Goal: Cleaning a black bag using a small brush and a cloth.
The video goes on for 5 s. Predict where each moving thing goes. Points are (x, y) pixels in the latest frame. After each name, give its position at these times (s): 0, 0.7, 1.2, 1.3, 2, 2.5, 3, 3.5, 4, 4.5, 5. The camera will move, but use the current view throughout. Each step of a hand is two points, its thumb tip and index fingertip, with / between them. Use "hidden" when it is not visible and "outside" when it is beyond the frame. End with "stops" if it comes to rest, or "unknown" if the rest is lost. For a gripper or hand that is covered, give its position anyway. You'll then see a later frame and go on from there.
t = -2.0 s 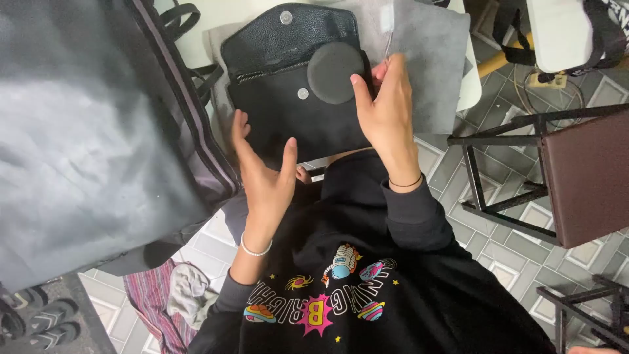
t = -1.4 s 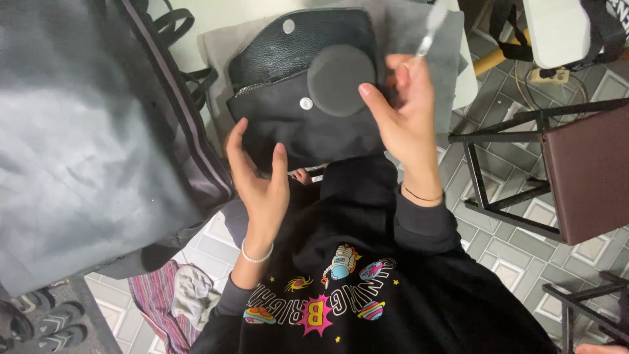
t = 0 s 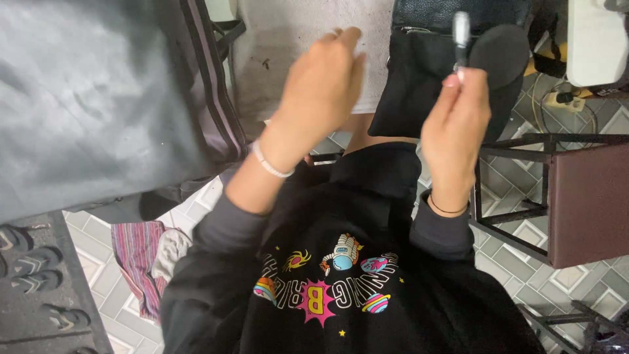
black flap bag: (447, 61) (463, 65) (464, 63) (461, 58) stops
round black sponge pad: (499, 57) (510, 47) (507, 35) (502, 37) stops
small clear toothbrush: (460, 57) (599, 37) (585, 20) (565, 25) (444, 60) (375, 80) (346, 92) (344, 85) (350, 111) (320, 120) (315, 113)
left hand: (357, 57)/(351, 56) (413, 66)/(398, 36) (353, 24)/(348, 4) (323, 13)/outside (316, 43)/(342, 41) (313, 46)/(345, 34) (310, 44)/(344, 14) (307, 50)/(332, 44) (277, 62)/(294, 58) (256, 53)/(274, 39) (237, 42)/(257, 22)
right hand: (458, 80)/(451, 86) (528, 51)/(565, 62) (567, 19)/(572, 20) (573, 23)/(552, 48) (376, 99)/(366, 79) (391, 98)/(377, 82) (362, 105)/(354, 100) (365, 99)/(351, 85) (366, 116)/(358, 108) (336, 129)/(321, 125) (330, 118)/(318, 116)

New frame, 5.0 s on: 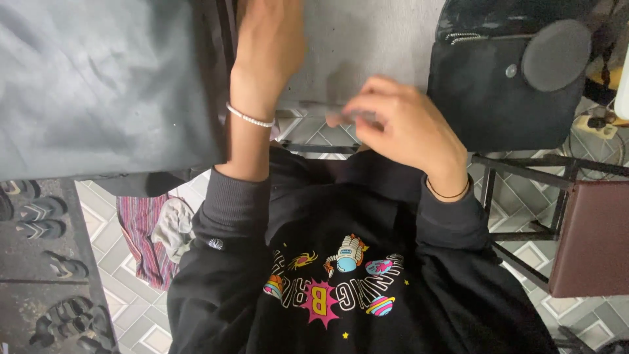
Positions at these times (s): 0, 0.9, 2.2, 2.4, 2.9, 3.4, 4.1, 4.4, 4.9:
small clear toothbrush: (342, 112) (345, 49) (320, 49) (319, 77) (319, 49) (332, 77) (308, 95) (311, 84) (302, 75)
left hand: (269, 22)/(294, 3) (273, 24)/(286, 26) (280, 22)/(288, 25) (276, 23)/(289, 19) (280, 17)/(297, 8) (277, 21)/(289, 22) (279, 31)/(284, 39) stops
right hand: (358, 120)/(345, 115) (358, 65)/(349, 53) (334, 69)/(322, 60) (331, 85)/(322, 84) (331, 65)/(323, 62) (338, 86)/(332, 82) (318, 111)/(309, 110) (327, 102)/(318, 101) (319, 91)/(304, 94)

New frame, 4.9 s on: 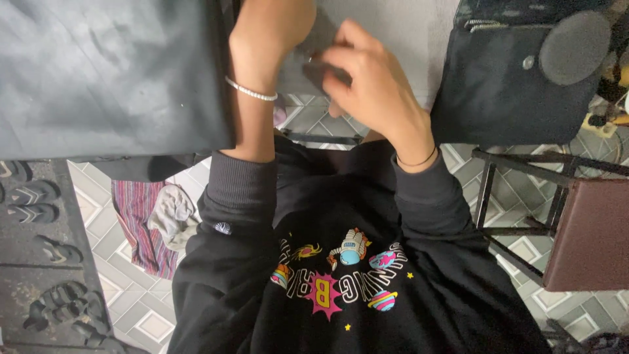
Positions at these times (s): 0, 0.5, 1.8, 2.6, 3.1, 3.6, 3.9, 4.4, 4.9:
small clear toothbrush: (313, 59) (314, 74) (364, 125) (393, 124) (375, 41) (364, 44) (340, 15) outside outside
left hand: (287, 13)/(291, 20) (285, 19)/(287, 25) (311, 12)/(305, 8) (326, 43)/outside (345, 61)/(288, 18) (345, 72)/(278, 21) (347, 76)/(283, 16) (348, 77)/(274, 13) (347, 77)/(274, 15)
right hand: (330, 77)/(314, 79) (333, 87)/(318, 86) (376, 131)/(368, 119) (410, 128)/(403, 117) (378, 58)/(372, 44) (368, 60)/(360, 47) (342, 26)/(335, 14) outside outside

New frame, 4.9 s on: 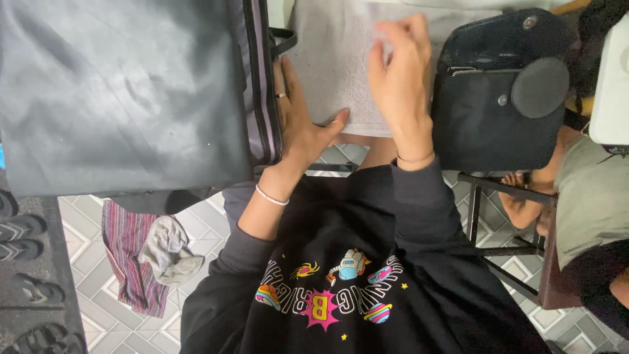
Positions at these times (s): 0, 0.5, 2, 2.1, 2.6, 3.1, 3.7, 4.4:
small clear toothbrush: (380, 31) (327, 78) (356, 48) (341, 66) (341, 58) (379, 20) (349, 59) (387, 26)
left hand: (347, 110)/(282, 58) (346, 115)/(280, 58) (350, 117)/(300, 77) (351, 113)/(300, 77) (348, 98)/(290, 55) stops
right hand: (378, 44)/(369, 36) (338, 80)/(332, 73) (364, 57)/(356, 49) (356, 72)/(344, 64) (347, 62)/(340, 55) (376, 36)/(364, 21) (357, 62)/(348, 50) (383, 45)/(376, 31)

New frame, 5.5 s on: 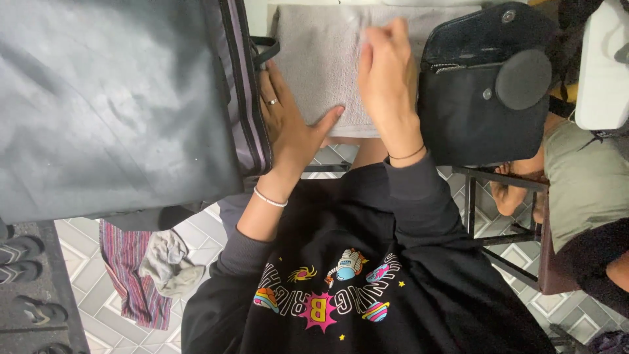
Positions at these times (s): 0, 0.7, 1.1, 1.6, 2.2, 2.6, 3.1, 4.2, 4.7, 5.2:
small clear toothbrush: (363, 36) (333, 47) (333, 44) (361, 47) (411, 61) (393, 64) (369, 43) (357, 59) (416, 32) (386, 57)
left hand: (344, 108)/(269, 66) (317, 82)/(265, 48) (319, 72)/(278, 50) (356, 59)/(312, 14) (373, 74)/(314, 11) (363, 77)/(331, 27) (352, 85)/(328, 32) (352, 82)/(307, 31) (371, 97)/(381, 56) (365, 37)/outside
right hand: (369, 45)/(363, 44) (341, 59)/(335, 48) (342, 57)/(337, 48) (372, 58)/(363, 46) (405, 95)/(410, 65) (381, 89)/(388, 66) (368, 77)/(367, 46) (357, 76)/(356, 56) (425, 54)/(419, 34) (395, 76)/(389, 58)

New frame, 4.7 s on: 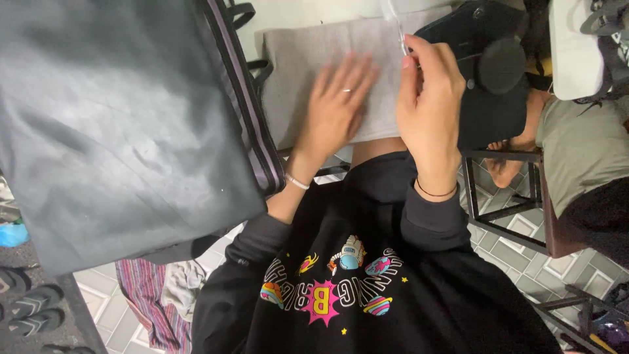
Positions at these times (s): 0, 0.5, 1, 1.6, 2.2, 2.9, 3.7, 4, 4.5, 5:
black flap bag: (469, 81) (469, 81) (469, 81) (467, 85) (440, 90) (341, 85) (353, 88) stops
round black sponge pad: (501, 66) (501, 66) (501, 66) (501, 66) (491, 71) (379, 72) (390, 76) stops
small clear toothbrush: (402, 41) (377, 66) (415, 79) (578, 82) (572, 79) (475, 69) (512, 83) (522, 87) (496, 169) (445, 77)
small gray cloth: hidden hidden hidden hidden hidden (475, 72) (469, 77) (478, 89) (445, 184) (393, 152)
left hand: (365, 100)/(370, 63) (354, 49)/(328, 19) (311, 18)/outside (438, 75)/(417, 69) (412, 75)/(406, 70) (291, 84)/(280, 70) (328, 115)/(302, 93) (419, 144)/(428, 133) (445, 165)/(435, 160) (393, 144)/(374, 158)
right hand: (413, 59)/(405, 42) (388, 82)/(379, 66) (423, 97)/(416, 81) (557, 90)/(550, 103) (531, 97)/(546, 109) (456, 82)/(463, 95) (477, 90)/(507, 82) (495, 96)/(501, 108) (493, 173)/(486, 174) (453, 82)/(448, 74)

